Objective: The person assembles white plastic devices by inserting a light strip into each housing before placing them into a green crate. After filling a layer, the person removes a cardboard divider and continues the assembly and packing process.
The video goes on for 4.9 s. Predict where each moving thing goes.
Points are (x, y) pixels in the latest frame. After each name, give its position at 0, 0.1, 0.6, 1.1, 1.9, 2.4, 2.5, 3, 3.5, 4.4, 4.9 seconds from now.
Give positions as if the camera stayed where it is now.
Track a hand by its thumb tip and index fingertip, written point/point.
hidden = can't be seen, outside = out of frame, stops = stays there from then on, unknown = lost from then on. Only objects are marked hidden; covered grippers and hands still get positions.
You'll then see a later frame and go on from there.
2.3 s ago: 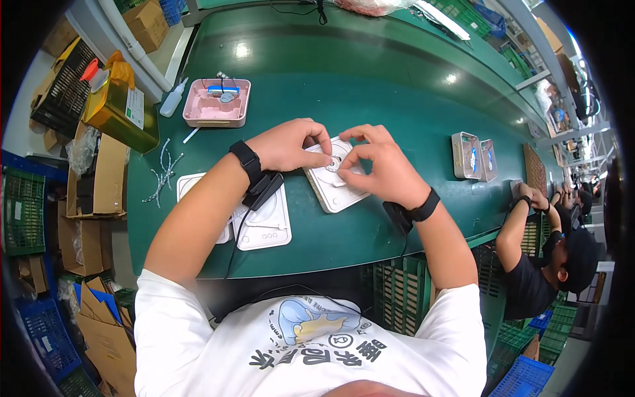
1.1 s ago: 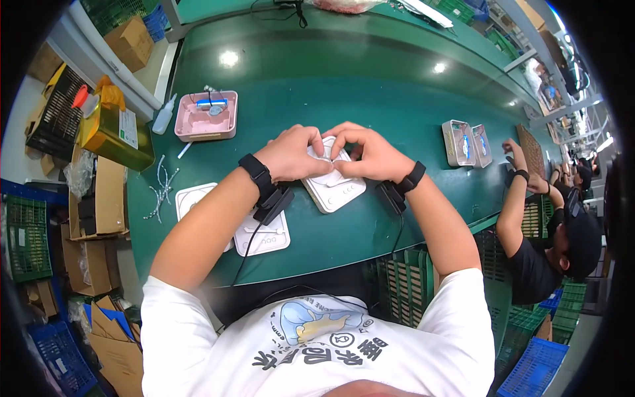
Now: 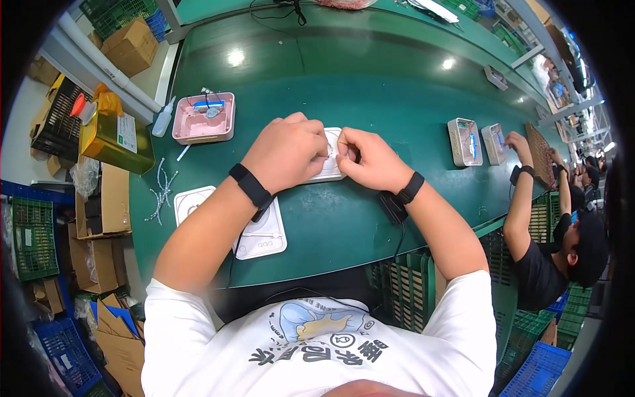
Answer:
white plastic device housing: (319, 157) (320, 158) (311, 159) (315, 150) (442, 136) stops
white plastic device housing: (260, 227) (260, 227) (260, 227) (260, 227) (260, 227) (311, 165) (316, 167) (318, 173) (318, 174) (315, 175) (311, 177)
left hand: (316, 160)/(318, 157) (316, 159)/(317, 156) (316, 155)/(313, 136) (313, 126)/(319, 128) (277, 81)/(281, 93) (299, 123)/(296, 123) (305, 143)/(300, 135) (301, 155)/(304, 138) (302, 155)/(304, 141) (300, 154)/(297, 141) (300, 154)/(300, 138)
right hand: (340, 160)/(346, 157) (339, 161)/(346, 157) (336, 165)/(344, 159) (328, 168)/(325, 121) (336, 172)/(335, 126) (333, 189)/(323, 135) (330, 178)/(323, 141) (338, 158)/(336, 149) (332, 160)/(337, 149) (329, 167)/(328, 155) (323, 162)/(317, 137)

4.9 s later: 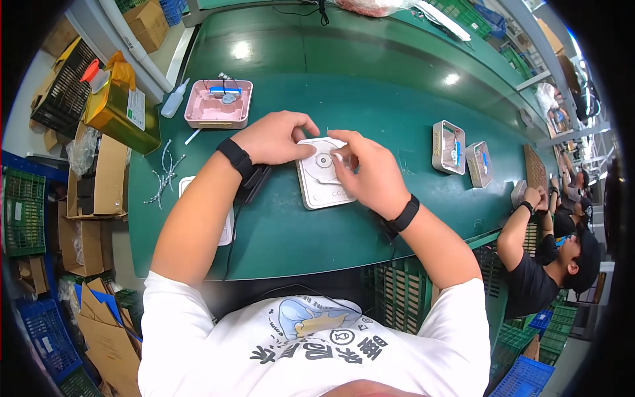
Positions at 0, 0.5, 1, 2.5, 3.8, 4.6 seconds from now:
left hand: (313, 151)/(312, 135) (311, 153)/(307, 149) (307, 153)/(305, 150) (323, 171)/(322, 154) (328, 160)/(324, 155) (326, 176)/(331, 141)
right hand: (335, 161)/(332, 136) (346, 168)/(333, 149) (344, 169)/(320, 153) (337, 169)/(338, 160) (337, 157)/(354, 160) (342, 152)/(354, 157)

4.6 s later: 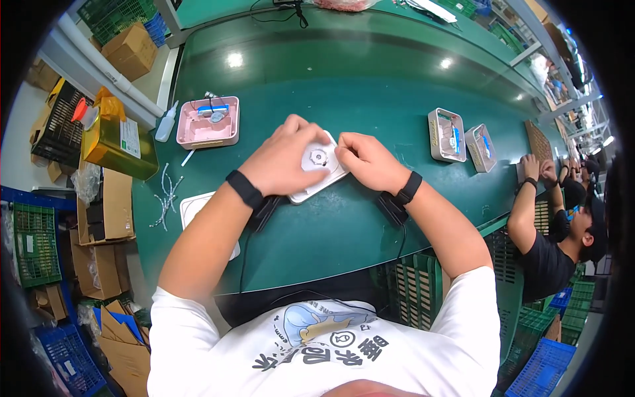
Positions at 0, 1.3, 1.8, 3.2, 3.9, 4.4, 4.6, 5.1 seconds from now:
white plastic device housing: (317, 167) (441, 123) stops
white plastic device housing: (205, 220) (279, 203) (303, 194) (297, 196) (298, 199) (299, 195) (293, 199) (294, 199)
left hand: (320, 182)/(321, 146) (273, 238)/(275, 156) (308, 231)/(288, 150) unknown
right hand: (334, 155)/(347, 158) (347, 140)/(339, 117) (310, 189)/(304, 170) (305, 180)/(304, 173) stops

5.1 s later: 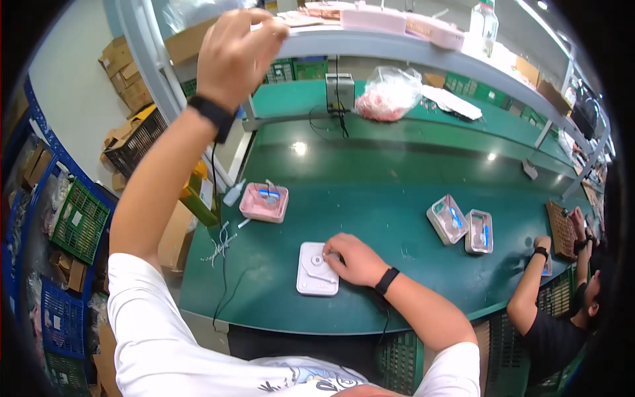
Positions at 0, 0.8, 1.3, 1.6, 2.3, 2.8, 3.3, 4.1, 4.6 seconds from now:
thin white light strip: hidden (328, 237) (353, 217) (346, 227) (349, 243) (351, 249) (355, 242) (355, 244) (345, 247)
thin white light strip: hidden (323, 234) (305, 207) stops
left hand: (272, 35)/(280, 28) (328, 246)/(326, 242) (314, 231)/(309, 227) (328, 261)/(326, 256) (336, 258)/(330, 255) (337, 257)/(331, 255) (335, 257)/(333, 255) (334, 255)/(330, 254) (322, 250)/(331, 229)
right hand: (330, 260)/(329, 253) (335, 251)/(338, 250) (353, 236)/(355, 236) (351, 241)/(352, 240) (340, 253)/(344, 246) (342, 255)/(348, 250) (342, 250)/(348, 243) (341, 251)/(344, 243) (333, 257)/(337, 249)

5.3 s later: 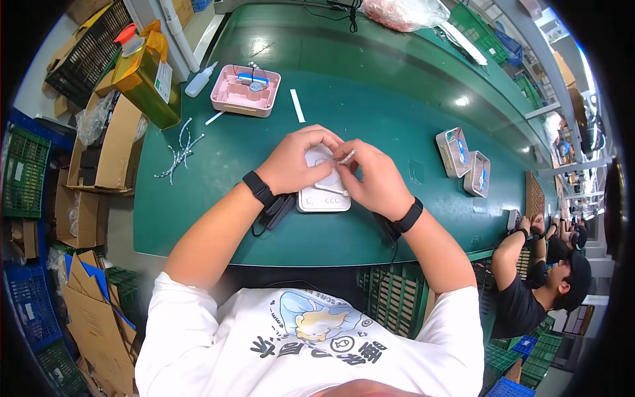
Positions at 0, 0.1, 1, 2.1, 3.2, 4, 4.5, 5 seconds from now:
thin white light strip: (346, 157) (347, 156) (347, 148) (332, 149) hidden hidden hidden hidden
left hand: (329, 165)/(334, 156) (332, 164)/(335, 156) (325, 148)/(329, 141) (326, 153)/(319, 150) (304, 199)/(305, 182) (306, 212)/(320, 156) (305, 210)/(322, 176) (309, 204)/(319, 179)
right hand: (341, 170)/(340, 156) (341, 170)/(340, 155) (331, 165)/(347, 140) (336, 165)/(341, 142) (338, 173)/(320, 163) (329, 185)/(333, 177) (335, 175)/(339, 163) (337, 180)/(342, 172)

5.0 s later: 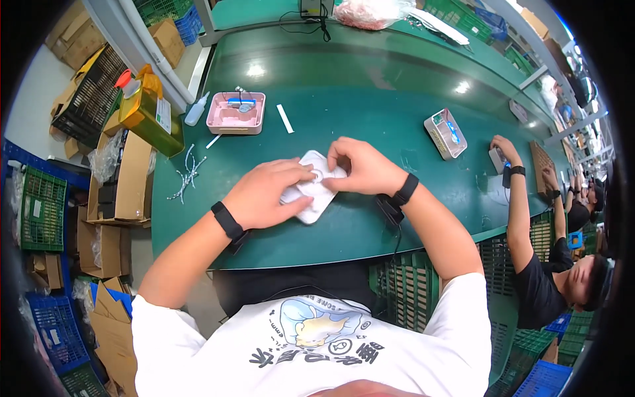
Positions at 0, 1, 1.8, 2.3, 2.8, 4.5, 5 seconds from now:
white plastic device housing: (446, 134) (446, 134) (446, 134) (446, 134) (433, 126) (486, 180) (486, 180)
white plastic device housing: (312, 187) (310, 193) (461, 193) (497, 172) stops
brown cardboard divider sheet: hidden (449, 299) (449, 299) (449, 299) (449, 299) outside hidden
left hand: (306, 203)/(311, 179) (304, 216)/(305, 173) (304, 239)/(313, 208) (304, 246)/(312, 219) (302, 240)/(310, 216) (335, 243)/(375, 217) (323, 235)/(365, 207)
right hand: (331, 178)/(335, 170) (316, 187)/(319, 170) (451, 197)/(475, 191) (456, 210)/(460, 207) (430, 143)/(432, 137) unknown

